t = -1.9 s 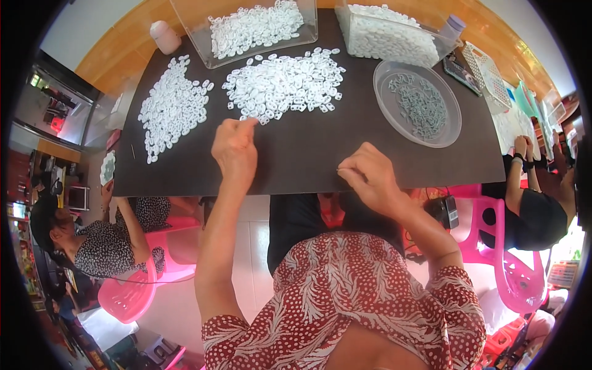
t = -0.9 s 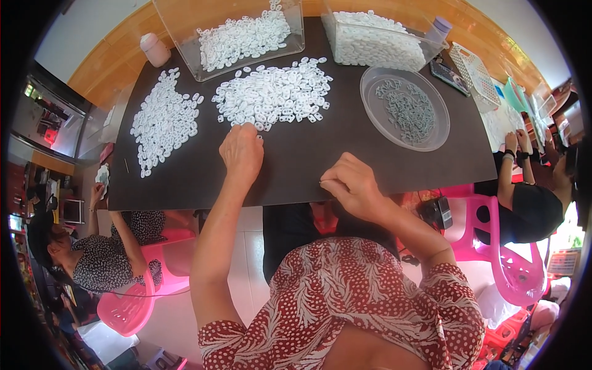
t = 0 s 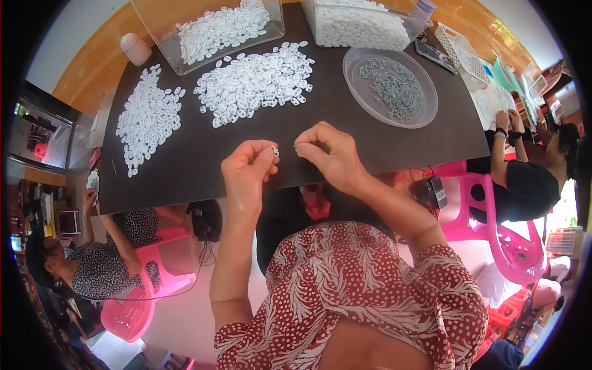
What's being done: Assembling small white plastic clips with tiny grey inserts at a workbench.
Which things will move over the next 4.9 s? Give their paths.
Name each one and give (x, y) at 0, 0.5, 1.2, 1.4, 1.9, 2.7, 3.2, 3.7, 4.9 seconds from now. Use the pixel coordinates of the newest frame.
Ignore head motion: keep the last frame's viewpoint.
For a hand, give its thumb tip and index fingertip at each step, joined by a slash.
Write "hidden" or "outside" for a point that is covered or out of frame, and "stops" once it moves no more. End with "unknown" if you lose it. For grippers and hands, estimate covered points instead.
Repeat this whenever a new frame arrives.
white plastic clip half: (276, 152) (284, 161) (284, 164) (283, 164) (282, 164) (286, 158) (280, 158) stops
tiny grey insert: (295, 145) (288, 161) (287, 164) (286, 164) (285, 165) (290, 156) (285, 155) (285, 156) (280, 154)
left hand: (271, 146)/(273, 147) (281, 158)/(283, 159) (282, 163)/(285, 164) (283, 164)/(285, 167) (278, 161)/(283, 162) (281, 155)/(285, 154) (274, 156)/(278, 154) (275, 156)/(279, 154) (269, 155)/(275, 154)
right hand: (302, 149)/(303, 147) (296, 163)/(296, 160) (294, 168)/(295, 166) (294, 168)/(295, 169) (293, 160)/(292, 164) (301, 146)/(302, 147) (302, 93)/(304, 92) (294, 94)/(296, 92) (291, 139)/(286, 141)

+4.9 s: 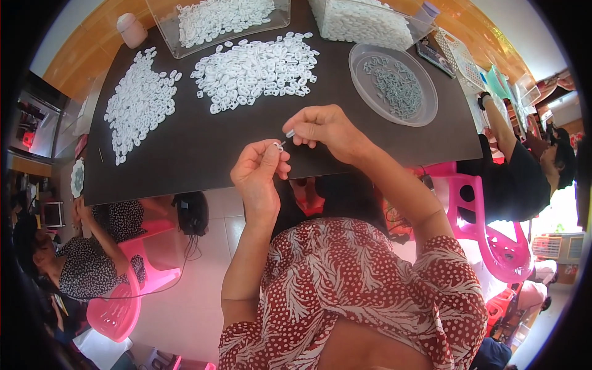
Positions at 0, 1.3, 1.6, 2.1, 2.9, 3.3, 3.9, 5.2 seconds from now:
white plastic clip half: (279, 147) (280, 158) (282, 158) (285, 159) (286, 161) (289, 164) (286, 168) (283, 178)
white plastic clip half: (290, 133) (285, 149) (281, 151) (281, 152) (285, 155) (288, 157) (285, 161) (282, 172)
right hand: (295, 128)/(289, 130) (289, 144)/(285, 142) (287, 148)/(285, 146) (289, 150)/(284, 148) (292, 165)/(286, 147) (294, 168)/(291, 150) (288, 172)/(291, 153) (285, 182)/(286, 162)

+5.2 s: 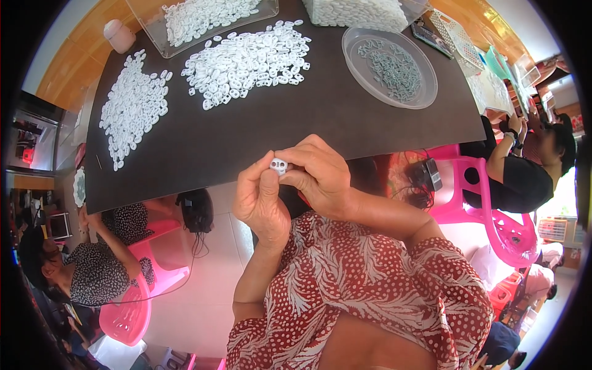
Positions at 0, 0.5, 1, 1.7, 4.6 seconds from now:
left hand: (268, 172)/(269, 157) (271, 179)/(274, 166) (270, 172)/(272, 162) (276, 183)/(274, 165) (229, 159)/(229, 149)
right hand: (282, 175)/(282, 155) (280, 180)/(284, 159) (280, 169)/(284, 157) (282, 188)/(288, 160) outside

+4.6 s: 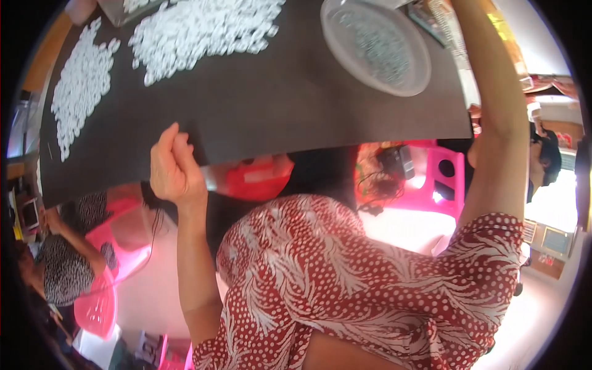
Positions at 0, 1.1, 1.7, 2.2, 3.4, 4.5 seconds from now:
white plastic clip half: hidden hidden hidden hidden (176, 86) (209, 92)
left hand: (176, 136)/(176, 123) (171, 190)/(169, 181) (183, 189)/(181, 181) (154, 77)/(159, 63) (176, 92)/(172, 81) (210, 92)/(207, 85)
right hand: outside outside (310, 76)/(301, 72) (337, 128)/(333, 126) (197, 78)/(195, 69) (225, 87)/(220, 91)

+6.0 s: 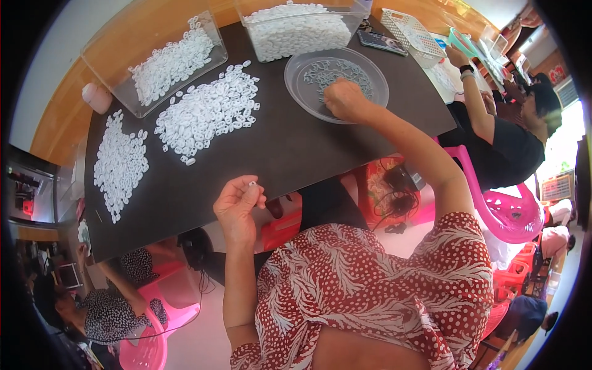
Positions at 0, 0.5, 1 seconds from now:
right hand: (332, 101)/(333, 101) (308, 122)/(308, 118) (260, 187)/(255, 181)

